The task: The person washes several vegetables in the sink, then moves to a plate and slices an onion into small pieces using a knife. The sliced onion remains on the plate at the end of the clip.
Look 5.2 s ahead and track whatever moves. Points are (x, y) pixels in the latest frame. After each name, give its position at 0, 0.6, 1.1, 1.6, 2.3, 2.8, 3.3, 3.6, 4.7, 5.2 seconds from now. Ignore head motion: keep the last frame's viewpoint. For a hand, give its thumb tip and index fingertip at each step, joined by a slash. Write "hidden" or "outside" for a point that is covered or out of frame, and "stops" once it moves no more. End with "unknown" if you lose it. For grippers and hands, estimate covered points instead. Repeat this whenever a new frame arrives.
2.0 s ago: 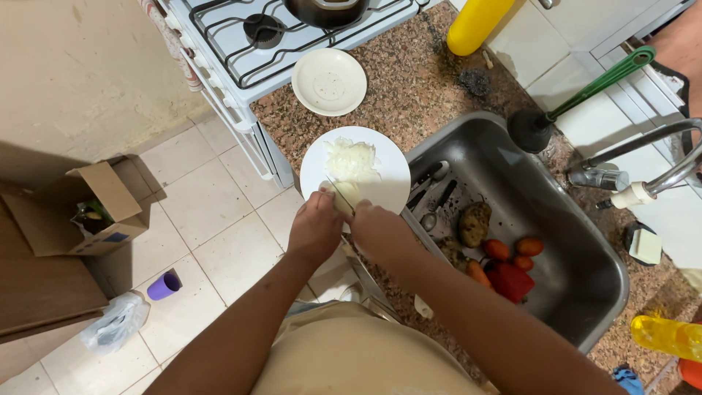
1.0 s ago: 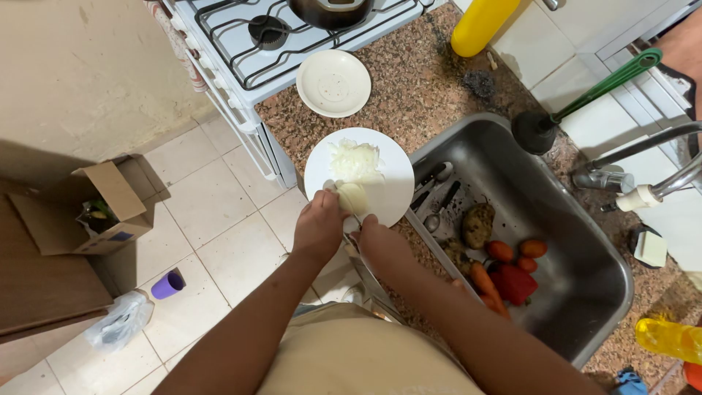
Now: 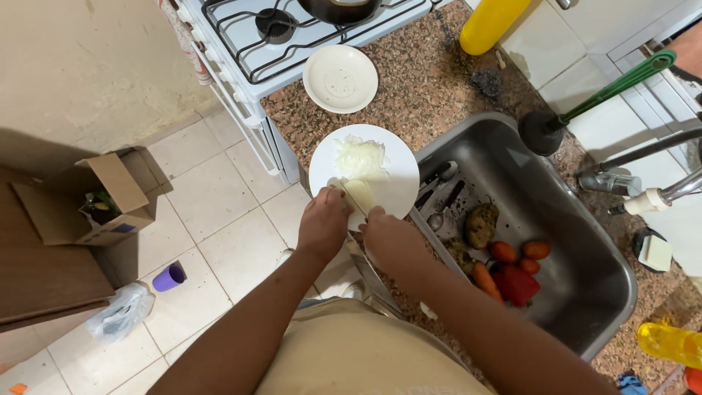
small kitchen knife: (358, 205) (350, 198) (371, 228) (414, 212) (410, 224) (372, 201) (373, 203) (369, 199) (359, 181) (372, 195)
peeled onion half: (358, 195) (357, 195) (359, 196) (365, 198) (366, 197) (357, 196) (352, 187) stops
left hand: (350, 210)/(339, 197) (351, 208)/(341, 197) (353, 213)/(340, 194) (381, 211)/(344, 179) (362, 215)/(356, 176) (360, 213)/(352, 185) (356, 204)/(345, 177) stops
right hand: (365, 229)/(381, 223) (365, 225)/(372, 221) (383, 256)/(395, 252) (413, 236)/(427, 227) (414, 252)/(426, 254) (377, 228)/(389, 210) (382, 234)/(390, 212) (371, 224)/(382, 205) (360, 202)/(373, 209) (375, 216)/(389, 219)

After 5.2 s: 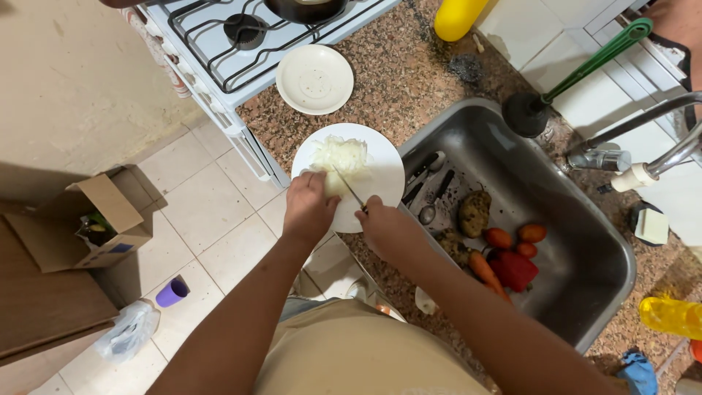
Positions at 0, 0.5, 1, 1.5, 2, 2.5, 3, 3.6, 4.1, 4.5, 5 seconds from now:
small kitchen knife: (354, 194) (346, 190) (353, 191) (339, 182) (355, 205) (357, 209) (343, 187) (342, 184) (354, 206) (342, 189) (340, 189)
right hand: (360, 216)/(374, 217) (351, 209)/(365, 216) (360, 208)/(373, 217) (346, 195)/(361, 203) (361, 221)/(375, 226) (361, 228)/(374, 222) (349, 202)/(363, 211) (345, 201)/(362, 210) (359, 223)/(376, 212) (345, 203)/(363, 213) (339, 204)/(357, 207)

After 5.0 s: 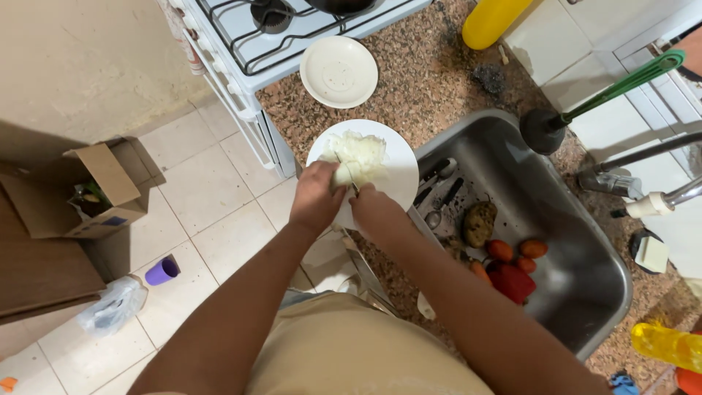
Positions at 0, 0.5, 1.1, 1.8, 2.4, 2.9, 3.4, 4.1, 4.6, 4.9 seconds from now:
small kitchen knife: (354, 185) (369, 204) (350, 175) (361, 199) (355, 185) (351, 178) (351, 168) (365, 201) (358, 181) (351, 169)
right hand: (352, 200)/(369, 205) (371, 226)/(387, 216) (353, 192)/(370, 198) (365, 222)/(379, 213) (359, 201)/(377, 208) (357, 197)/(372, 206) (355, 183)/(370, 197) (368, 220)/(383, 216) (361, 199)/(376, 207) (354, 187)/(368, 197)

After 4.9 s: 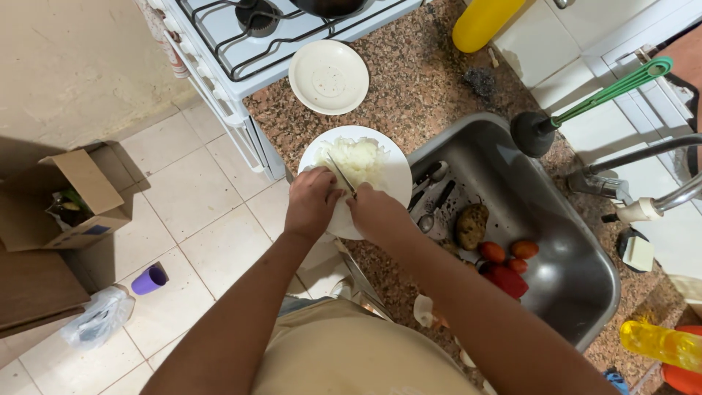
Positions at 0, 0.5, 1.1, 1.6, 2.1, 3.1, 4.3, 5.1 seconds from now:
small kitchen knife: (346, 180) (348, 188) (356, 199) (352, 187) (356, 192) (359, 197) (362, 198) (346, 189)
right hand: (349, 199)/(364, 208) (353, 208)/(367, 215) (357, 223)/(378, 215) (353, 202)/(370, 212) (360, 214)/(372, 225) (360, 225)/(375, 225) (368, 228)/(381, 219) (353, 210)/(366, 215)

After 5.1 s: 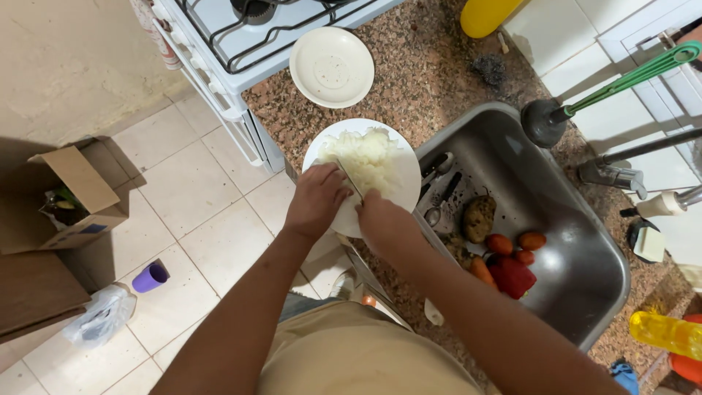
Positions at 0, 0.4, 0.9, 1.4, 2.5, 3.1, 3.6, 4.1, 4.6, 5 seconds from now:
small kitchen knife: (353, 184) (368, 202) (369, 216) (364, 205) (360, 195) (357, 189) (367, 207) (392, 212) (353, 203) (362, 211)
left hand: (352, 189)/(344, 177) (349, 187)/(343, 183) (350, 182)/(349, 178) (351, 185)/(348, 177) (352, 184)/(346, 175) (351, 183)/(346, 175) (351, 181)/(346, 173) (335, 195)/(325, 175) (340, 187)/(330, 182) (338, 187)/(328, 182)
right hand: (361, 207)/(374, 211) (377, 238)/(389, 220) (376, 231)/(395, 223) (368, 223)/(383, 228) (366, 215)/(377, 226) (358, 211)/(373, 218) (378, 229)/(390, 219) (397, 238)/(410, 235) (359, 224)/(373, 225) (374, 244)/(384, 227)

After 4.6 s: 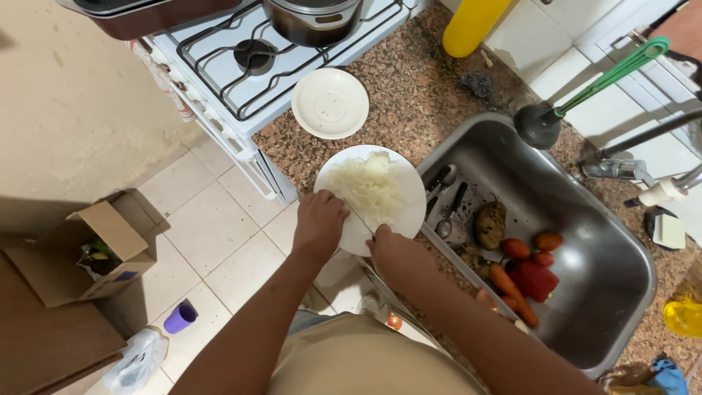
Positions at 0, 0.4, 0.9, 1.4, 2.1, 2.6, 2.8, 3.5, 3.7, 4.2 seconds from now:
small kitchen knife: (364, 224) (374, 231) (374, 226) (367, 217) (365, 211) (361, 219) (365, 220) (405, 231) (416, 240) (419, 257)
left hand: (351, 210)/(341, 207) (349, 211)/(339, 207) (344, 207)/(344, 194) (343, 200)/(341, 188) (350, 197)/(344, 181) (344, 202)/(337, 190) (345, 201)/(337, 186) (347, 218)/(349, 205) (339, 217)/(344, 203) (310, 219)/(298, 212)
right hand: (372, 243)/(385, 242) (389, 261)/(397, 243) (376, 248)/(393, 255) (371, 232)/(387, 248) (372, 220)/(386, 234) (359, 243)/(375, 252) (369, 240)/(383, 247) (417, 246)/(417, 250) (429, 260)/(432, 257) (439, 263)/(442, 249)

